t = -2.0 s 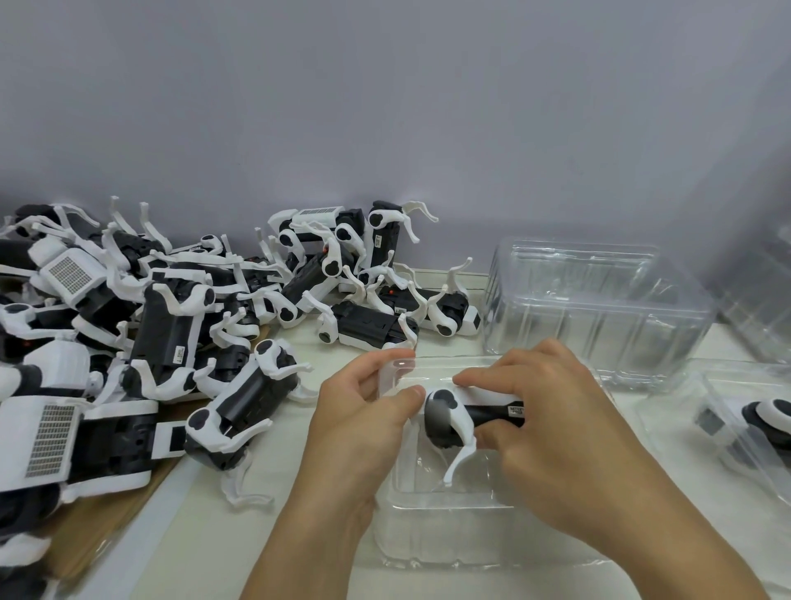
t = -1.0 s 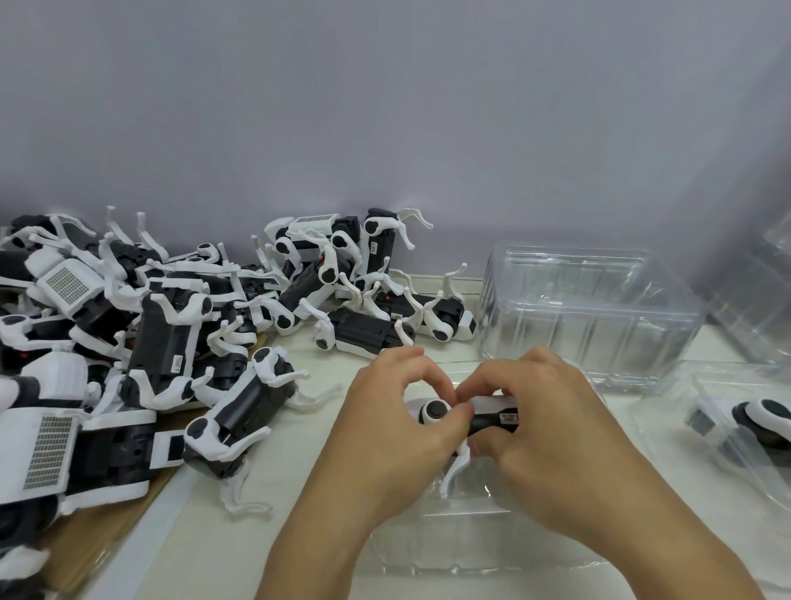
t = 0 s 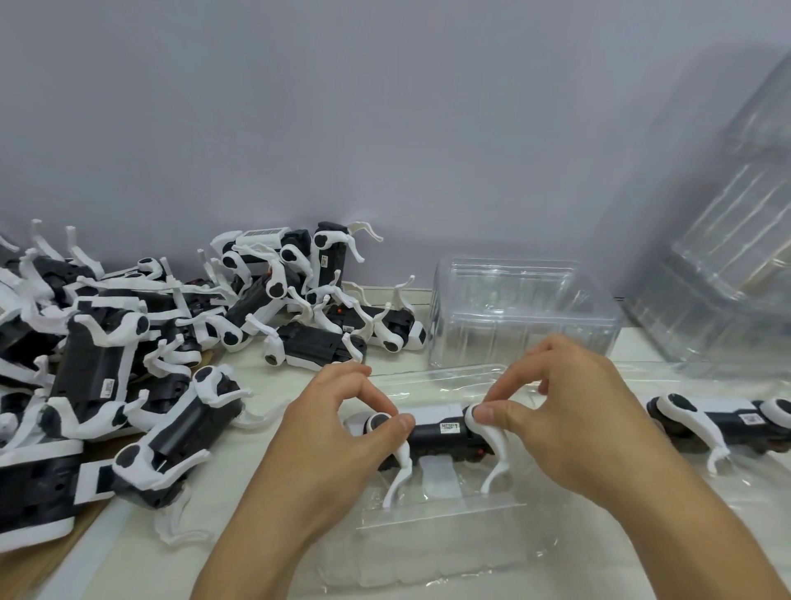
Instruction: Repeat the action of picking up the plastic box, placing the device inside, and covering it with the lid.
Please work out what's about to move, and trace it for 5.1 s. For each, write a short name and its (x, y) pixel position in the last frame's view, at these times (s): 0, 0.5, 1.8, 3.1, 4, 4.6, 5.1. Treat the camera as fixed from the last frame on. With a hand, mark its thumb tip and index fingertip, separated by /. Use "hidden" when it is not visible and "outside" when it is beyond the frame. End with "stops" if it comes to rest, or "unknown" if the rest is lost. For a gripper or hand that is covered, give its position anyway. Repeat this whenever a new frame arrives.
clear plastic tray: (435, 482) (435, 482) (417, 482) (436, 480) (439, 481) (440, 476) (437, 469)
left hand: (408, 418)/(395, 423) (413, 420)/(398, 423) (368, 381)/(362, 355) (379, 381)/(377, 368) (396, 412)/(393, 416) (398, 399)/(378, 372) (396, 403)/(384, 360)
right hand: (460, 406)/(484, 411) (463, 479)/(482, 411) (357, 440)/(364, 400) (456, 427)/(458, 410) (461, 406)/(479, 412) (456, 401)/(463, 347) (426, 413)/(443, 349)

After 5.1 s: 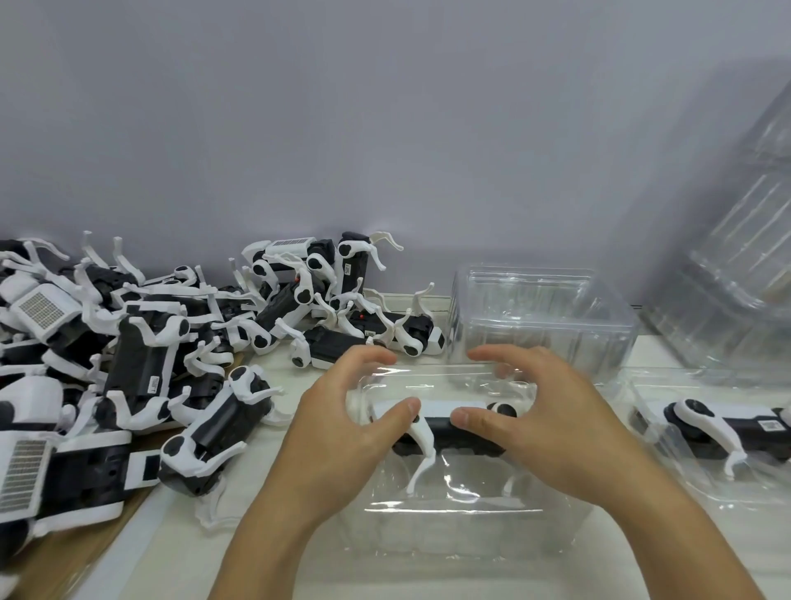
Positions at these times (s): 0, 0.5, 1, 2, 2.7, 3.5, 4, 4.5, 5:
black and white robot dog: (454, 433) (462, 440) (461, 437) (455, 372) (454, 366) (399, 318) (375, 332) (363, 320) (362, 314)
clear plastic tray: (457, 465) (469, 476) (470, 469) (481, 398) (475, 390) (379, 329) (349, 338) (330, 321) (330, 321)
left hand: (419, 402)/(407, 362) (539, 556)/(486, 419) (517, 527)/(481, 407) (516, 474)/(478, 371) (500, 465)/(465, 362) (360, 328)/(384, 301) (241, 341)/(291, 328) (272, 328)/(356, 317) (289, 329)/(363, 315)
right hand: (447, 412)/(462, 352) (479, 357)/(463, 356) (487, 349)/(467, 354) (493, 360)/(515, 286) (483, 389)/(507, 279) (570, 298)/(549, 278) (450, 393)/(435, 330) (413, 390)/(405, 318) (356, 468)/(379, 322)

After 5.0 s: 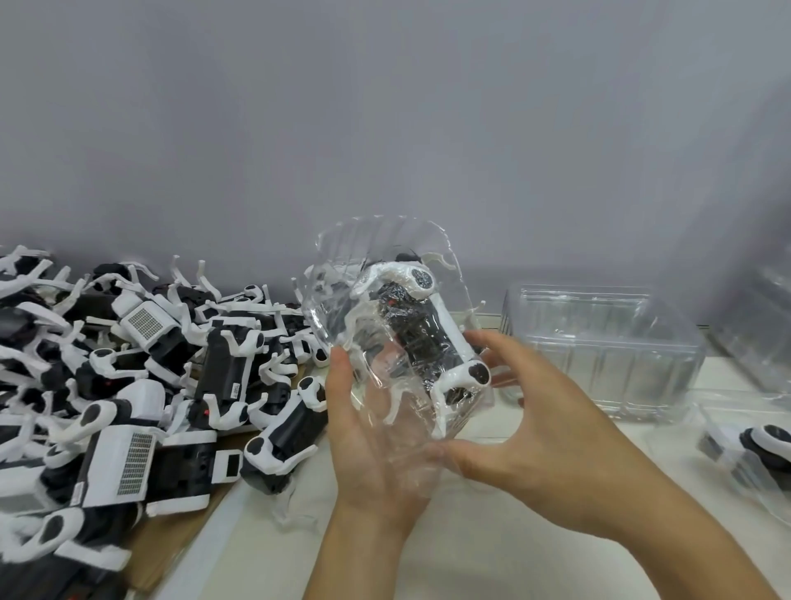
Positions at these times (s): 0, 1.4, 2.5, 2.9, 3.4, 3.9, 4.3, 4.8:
black and white robot dog: (423, 330) (523, 446) (603, 452) (621, 451) (683, 456) outside outside outside
clear plastic tray: (395, 336) (544, 481) (603, 479) (616, 482) (704, 495) (767, 499) (779, 501) (779, 501)
left hand: (362, 342)/(423, 332) (625, 563)/(561, 386) (482, 390)/(492, 432) (515, 403)/(526, 439) (642, 451)/(624, 473) (668, 455)/(662, 474) (604, 341)/(604, 315) (580, 318)/(576, 322)
right hand: (430, 470)/(444, 337) (649, 281)/(604, 265) (684, 328)/(650, 311) (638, 352)/(612, 338) (686, 351)/(646, 331) (743, 360)/(698, 330) (741, 368)/(701, 336) (719, 359)/(687, 329)

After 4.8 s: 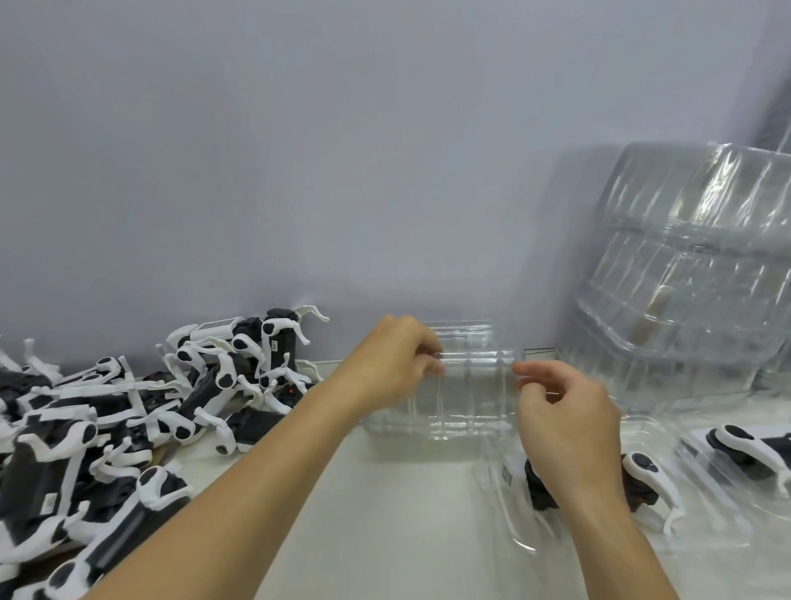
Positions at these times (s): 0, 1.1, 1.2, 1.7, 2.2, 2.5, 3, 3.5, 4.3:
stack of clear plastic trays: (445, 381) (443, 360) (443, 360) (450, 365) (455, 402) (431, 416) (372, 436) (422, 410) (475, 426)
clear plastic tray: hidden hidden hidden (440, 244) (353, 329) (285, 404) (242, 568) (242, 568) (290, 530)
left hand: (435, 362)/(433, 365) (412, 321)/(421, 322) (413, 318)/(422, 320) (395, 251)/(401, 247) (308, 358)/(319, 341) (305, 453)/(316, 432) (296, 597)/(303, 549) outside/(311, 591) (221, 440)/(244, 412)
right hand: (537, 391)/(511, 366) (489, 360)/(523, 344) (490, 361)/(523, 344) (508, 370)/(526, 355) (516, 386)/(516, 384) (470, 352)/(457, 333) (359, 429)/(352, 368) (396, 407)/(373, 408) (402, 383)/(383, 371)

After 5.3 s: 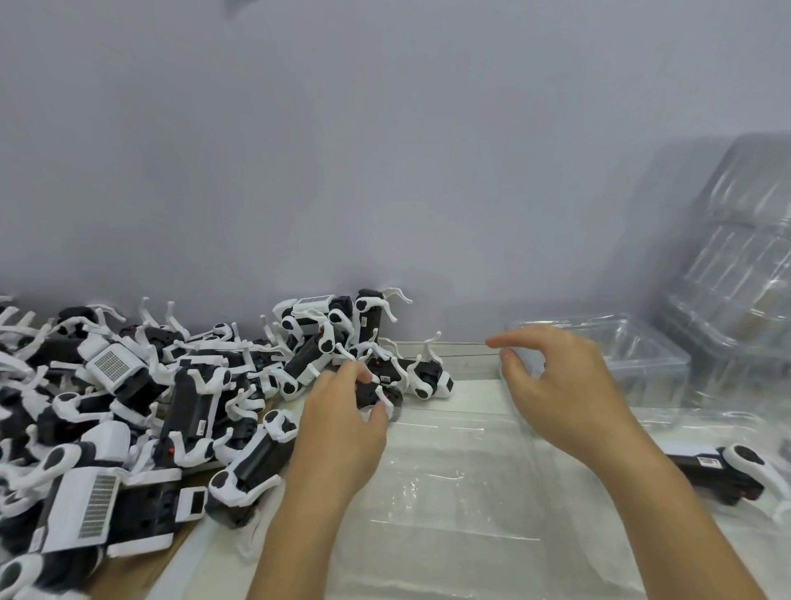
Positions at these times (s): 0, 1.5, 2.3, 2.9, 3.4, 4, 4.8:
black and white robot dog: (366, 395) (378, 324) (478, 300) (443, 356) (452, 364) (419, 393) (417, 434)
left hand: (379, 393)/(374, 374) (356, 323)/(339, 295) (383, 313)/(393, 299) (401, 318)/(413, 312) (377, 434)/(391, 400) (370, 436)/(376, 401) (373, 435)/(380, 402)
right hand: (504, 347)/(482, 338) (473, 338)/(447, 337) (477, 335)/(485, 289) (434, 372)/(429, 325) (443, 371)/(445, 355) (423, 404)/(410, 390) (414, 442)/(388, 421)

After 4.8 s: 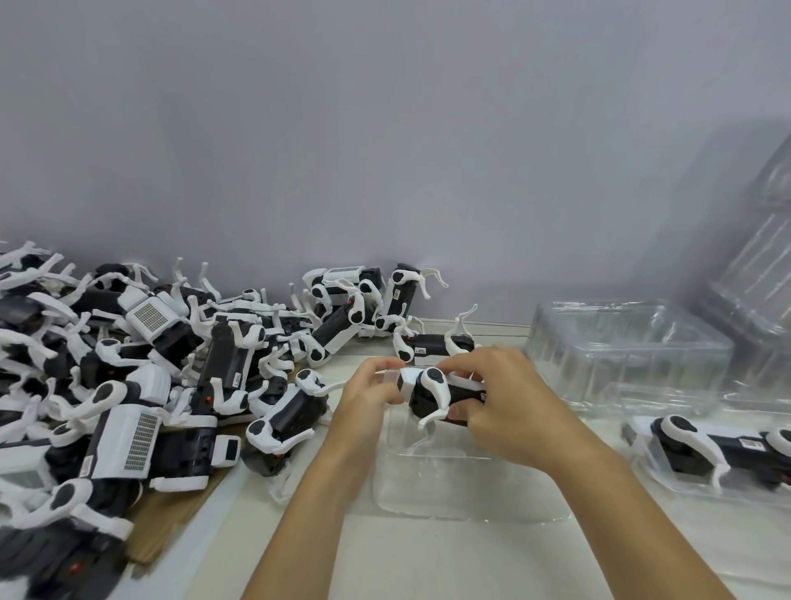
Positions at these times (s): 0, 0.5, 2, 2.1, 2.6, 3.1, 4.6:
black and white robot dog: (455, 395) (456, 400) (452, 418) (453, 418) (464, 419) stops
left hand: (406, 397)/(413, 367) (409, 372)/(410, 366) (407, 406)/(409, 372) (407, 407)/(409, 373) (407, 403)/(409, 370) (407, 399)/(410, 370) (430, 361)/(431, 354)
right hand: (447, 406)/(422, 384) (447, 405)/(424, 391) (453, 418)/(430, 390) (451, 417)/(430, 392) (488, 402)/(497, 393) (493, 390)/(510, 389) (485, 389)/(502, 391)

